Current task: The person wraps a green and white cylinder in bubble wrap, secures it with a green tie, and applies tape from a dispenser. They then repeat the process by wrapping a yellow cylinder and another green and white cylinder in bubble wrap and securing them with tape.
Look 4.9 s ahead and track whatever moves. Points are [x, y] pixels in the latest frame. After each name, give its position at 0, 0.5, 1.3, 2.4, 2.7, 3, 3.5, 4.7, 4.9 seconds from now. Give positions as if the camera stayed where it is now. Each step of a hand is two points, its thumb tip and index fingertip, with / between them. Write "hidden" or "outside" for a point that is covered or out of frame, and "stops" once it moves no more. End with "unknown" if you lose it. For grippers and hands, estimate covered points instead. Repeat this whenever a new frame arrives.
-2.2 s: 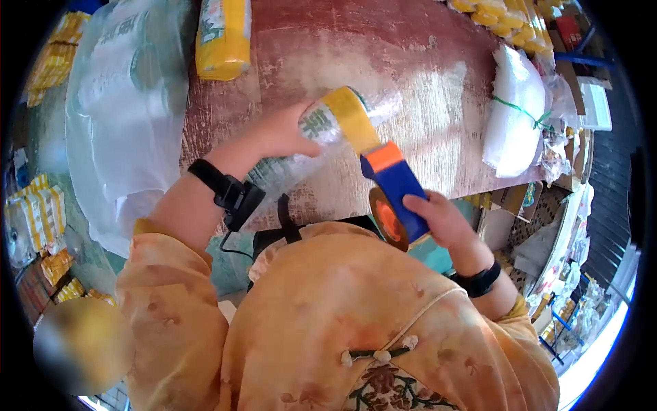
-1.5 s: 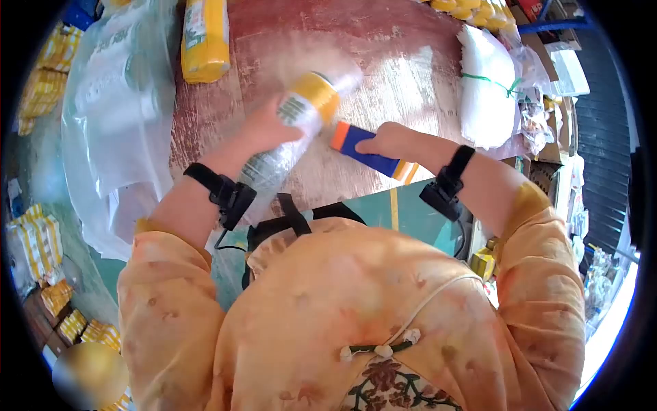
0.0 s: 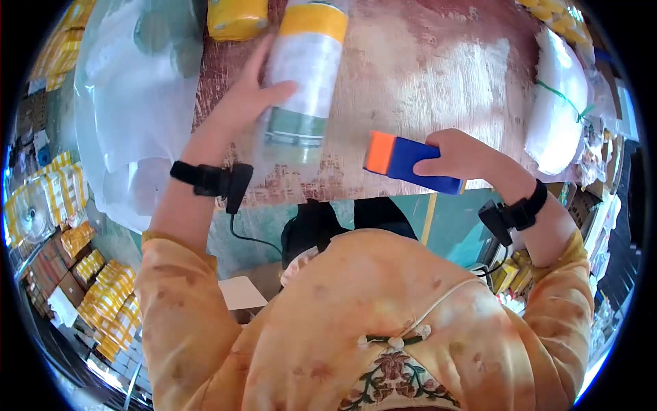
bubble-wrapped green and white cylinder: [305, 76] [327, 83] [331, 88] [329, 77] [321, 83] [323, 81] [326, 85] [445, 91] [432, 96]
blue and orange tape dispenser with yellow tape: [413, 164] [431, 187] [405, 159] [353, 166] [362, 163] [362, 162] [403, 168] [463, 179] [469, 173]
left hand: [298, 87]/[278, 36] [356, 105]/[348, 50] [340, 113]/[355, 84] [344, 84]/[309, 20] [314, 103]/[297, 54] [311, 119]/[296, 73] [313, 116]/[300, 66] [454, 108]/[467, 98] [440, 107]/[449, 102]
right hand: [417, 172]/[428, 160] [459, 218]/[427, 182] [381, 191]/[394, 165] [325, 169]/[375, 171] [355, 173]/[380, 167] [355, 173]/[377, 167] [402, 171]/[419, 170] [471, 184]/[473, 173] [482, 180]/[486, 175]

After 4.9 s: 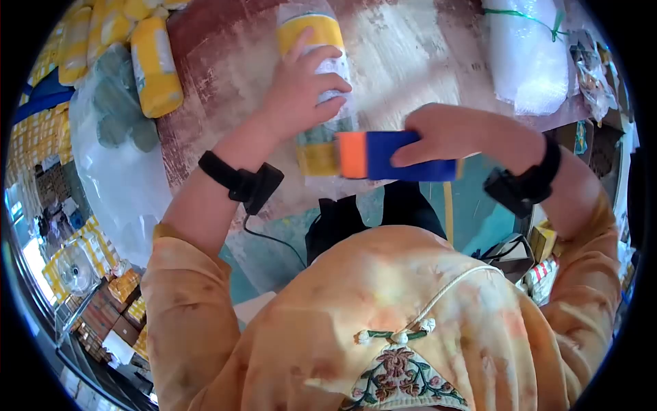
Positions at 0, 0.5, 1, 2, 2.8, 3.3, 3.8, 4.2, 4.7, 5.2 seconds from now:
bubble-wrapped green and white cylinder: [318, 92] [244, 125] [205, 151] [207, 150] [173, 177] [181, 216] [173, 226] [169, 224] [173, 226] [199, 207]
blue and orange tape dispenser with yellow tape: [396, 156] [313, 163] [271, 178] [299, 113] [292, 121] [292, 121] [292, 121] [292, 121] [292, 121] [346, 90]
left hand: [333, 99]/[342, 89] [259, 122]/[263, 112] [228, 166]/[188, 145] [209, 168]/[186, 150] [218, 229]/[130, 182] [199, 223]/[175, 222] [178, 224]/[147, 220] [176, 218]/[157, 225] [199, 236]/[169, 215] [233, 243]/[181, 205]
right hand: [396, 163]/[424, 150] [333, 164]/[360, 140] [284, 173]/[316, 137] [343, 121]/[343, 84] [214, 223]/[180, 146] [201, 223]/[175, 205] [201, 214]/[180, 214] [175, 217]/[158, 214] [153, 199]/[154, 180] [366, 122]/[348, 81]

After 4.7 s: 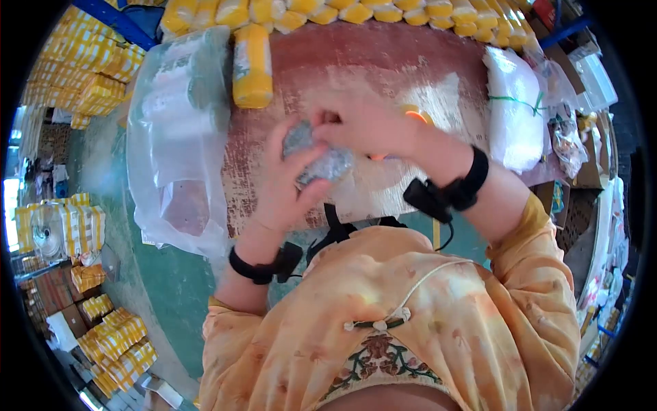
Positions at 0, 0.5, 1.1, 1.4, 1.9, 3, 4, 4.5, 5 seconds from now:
bubble-wrapped green and white cylinder: [316, 156] [334, 157] [352, 159] [371, 163] [287, 137] [327, 148] stops
blue and orange tape dispenser with yellow tape: [408, 128] [403, 134] [440, 160] [448, 126] [441, 149] [481, 170] [472, 185] [466, 199] [445, 198]
left hand: [324, 177]/[319, 146] [338, 197]/[326, 146] [347, 198]/[332, 153] [363, 203]/[348, 162] [248, 125]/[234, 122] [471, 205]/[479, 197] [450, 195]/[452, 187] [445, 181]/[438, 181] [410, 182]/[405, 181]
right hand: [322, 126]/[326, 116] [410, 159]/[405, 129] [456, 191]/[454, 156] [481, 121]/[458, 113] [448, 187]/[453, 156] [492, 194]/[497, 180] [488, 215]/[496, 191] [485, 233]/[466, 205] [465, 222]/[455, 209]

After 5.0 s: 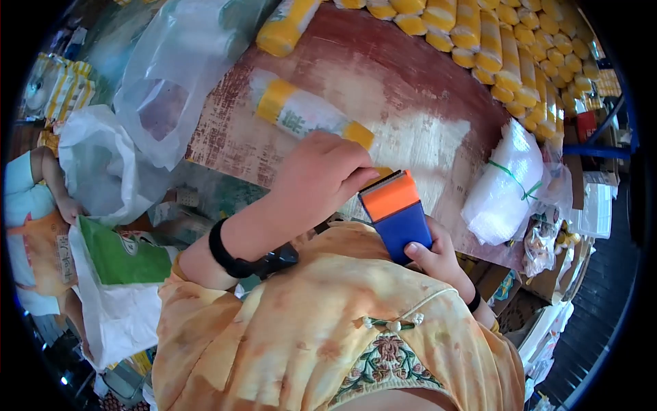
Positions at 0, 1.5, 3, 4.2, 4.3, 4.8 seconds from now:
bubble-wrapped green and white cylinder: [311, 116] [314, 122] [314, 95] [355, 125] [358, 132] [319, 128]
blue and orange tape dispenser with yellow tape: [396, 214] [432, 125] [432, 125] [469, 111] [464, 102] [409, 112]
left hand: [368, 174]/[362, 169] [273, 102]/[266, 106] [316, 99]/[317, 54] [340, 156]/[358, 108] [341, 162]/[357, 117] [327, 170]/[335, 126]
right hand: [405, 246]/[402, 232] [374, 135]/[383, 107] [320, 53]/[322, 52] [478, 121]/[465, 121] [490, 95]/[466, 95] [437, 63]/[412, 82]

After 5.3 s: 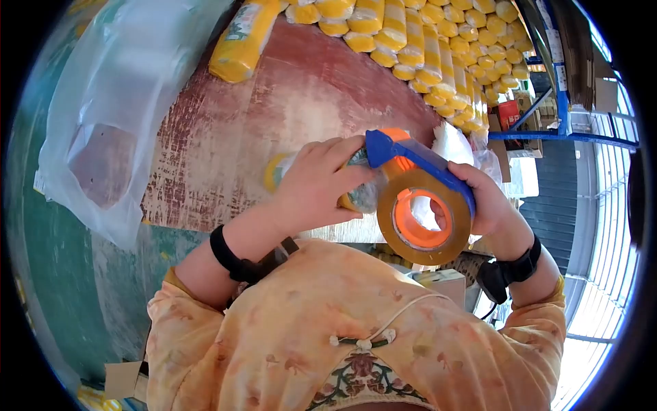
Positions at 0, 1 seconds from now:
bubble-wrapped green and white cylinder: [326, 177] [304, 133]
blue and orange tape dispenser with yellow tape: [421, 195] [366, 147]
left hand: [353, 210]/[368, 178] [326, 82]/[302, 69]
right hand: [456, 164]/[424, 175] [389, 131]/[368, 133]

